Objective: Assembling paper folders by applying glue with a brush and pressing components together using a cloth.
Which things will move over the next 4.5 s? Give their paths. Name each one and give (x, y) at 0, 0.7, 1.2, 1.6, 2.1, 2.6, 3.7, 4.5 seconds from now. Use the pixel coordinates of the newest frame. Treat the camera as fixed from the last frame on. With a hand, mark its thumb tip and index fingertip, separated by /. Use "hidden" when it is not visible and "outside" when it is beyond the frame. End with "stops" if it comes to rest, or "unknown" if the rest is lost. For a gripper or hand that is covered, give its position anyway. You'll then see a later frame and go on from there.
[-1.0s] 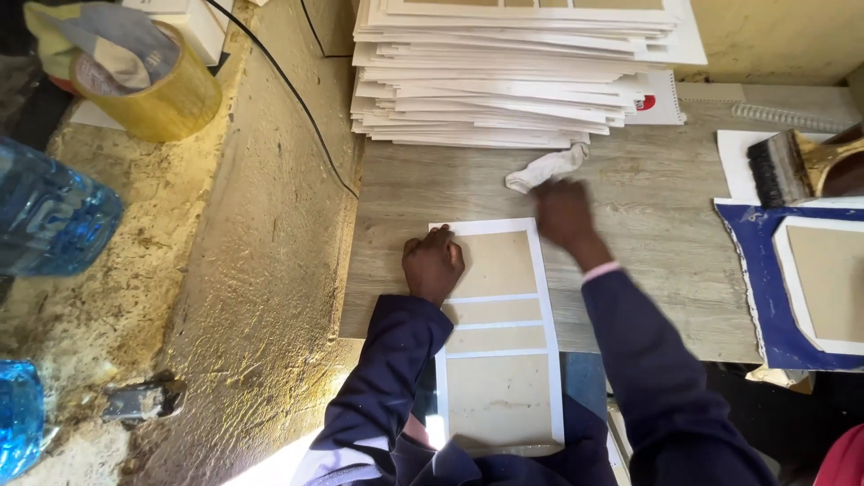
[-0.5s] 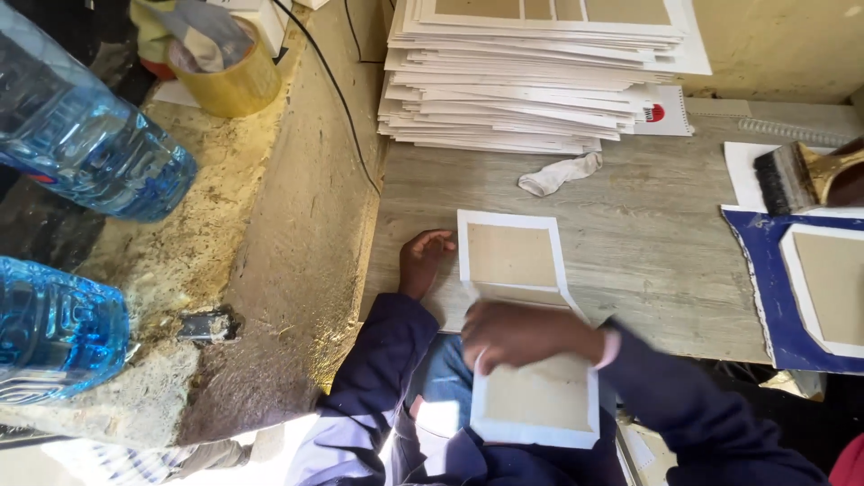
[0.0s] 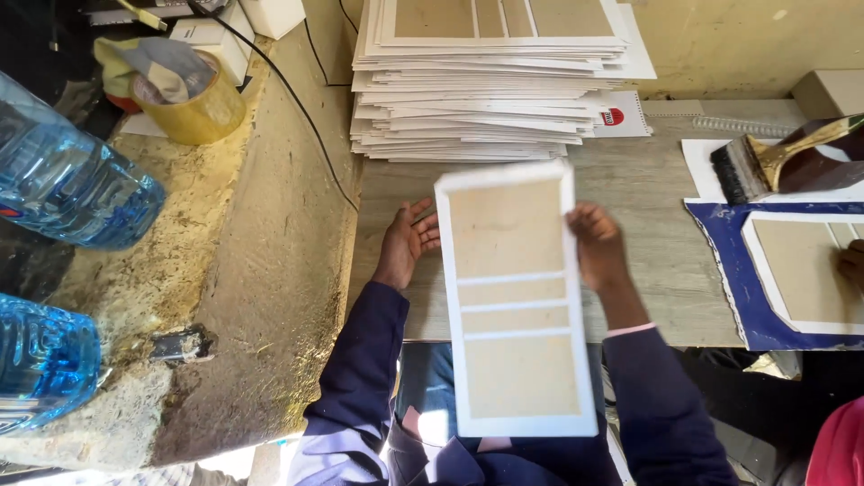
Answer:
white paper folder cover with cardboard panels: (514, 304) (500, 320) stops
small white cloth: (529, 177) (529, 177) (529, 177) (529, 177) (529, 177) (529, 177) (528, 176) (590, 231)
left hand: (407, 209)/(429, 201) (439, 225)/(438, 220) (441, 225)/(439, 218) (434, 232)/(440, 221) (440, 222)/(447, 217) (448, 246)/(454, 239) (466, 243)/(471, 228) (433, 338)/(433, 354)
right hand: (577, 210)/(576, 212) (550, 217)/(552, 215) (556, 222)/(547, 227) (556, 218)/(548, 222) (546, 217)/(534, 217) (458, 243)/(466, 222) (506, 191)/(502, 178) (568, 245)/(568, 246)

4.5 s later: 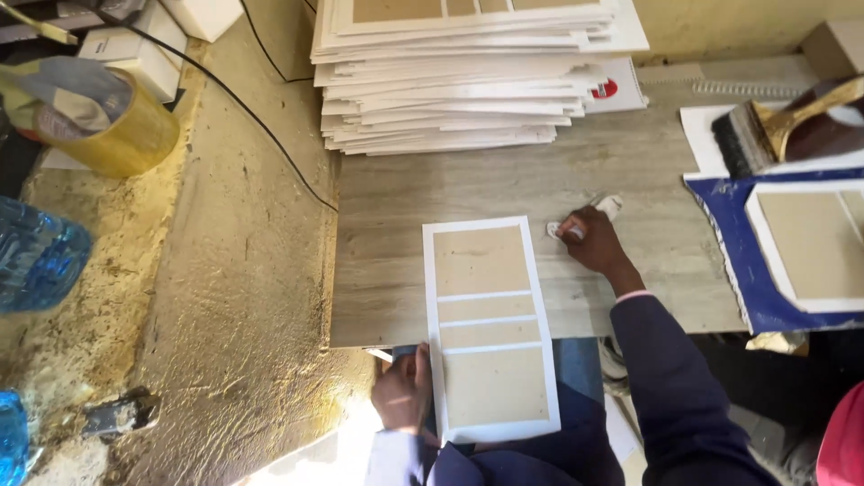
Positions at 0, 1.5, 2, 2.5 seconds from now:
white paper folder cover with cardboard panels: (489, 324) (487, 235) (488, 243) (487, 249)
small white cloth: (585, 217) (531, 229) (536, 234) (511, 206)
left hand: (423, 345)/(425, 359) (470, 246)/(443, 219) (464, 244)/(443, 218) (457, 248)/(450, 224)
right hand: (562, 234)/(562, 235) (512, 243)/(512, 246) (519, 249)/(518, 257) (483, 212)/(482, 217)

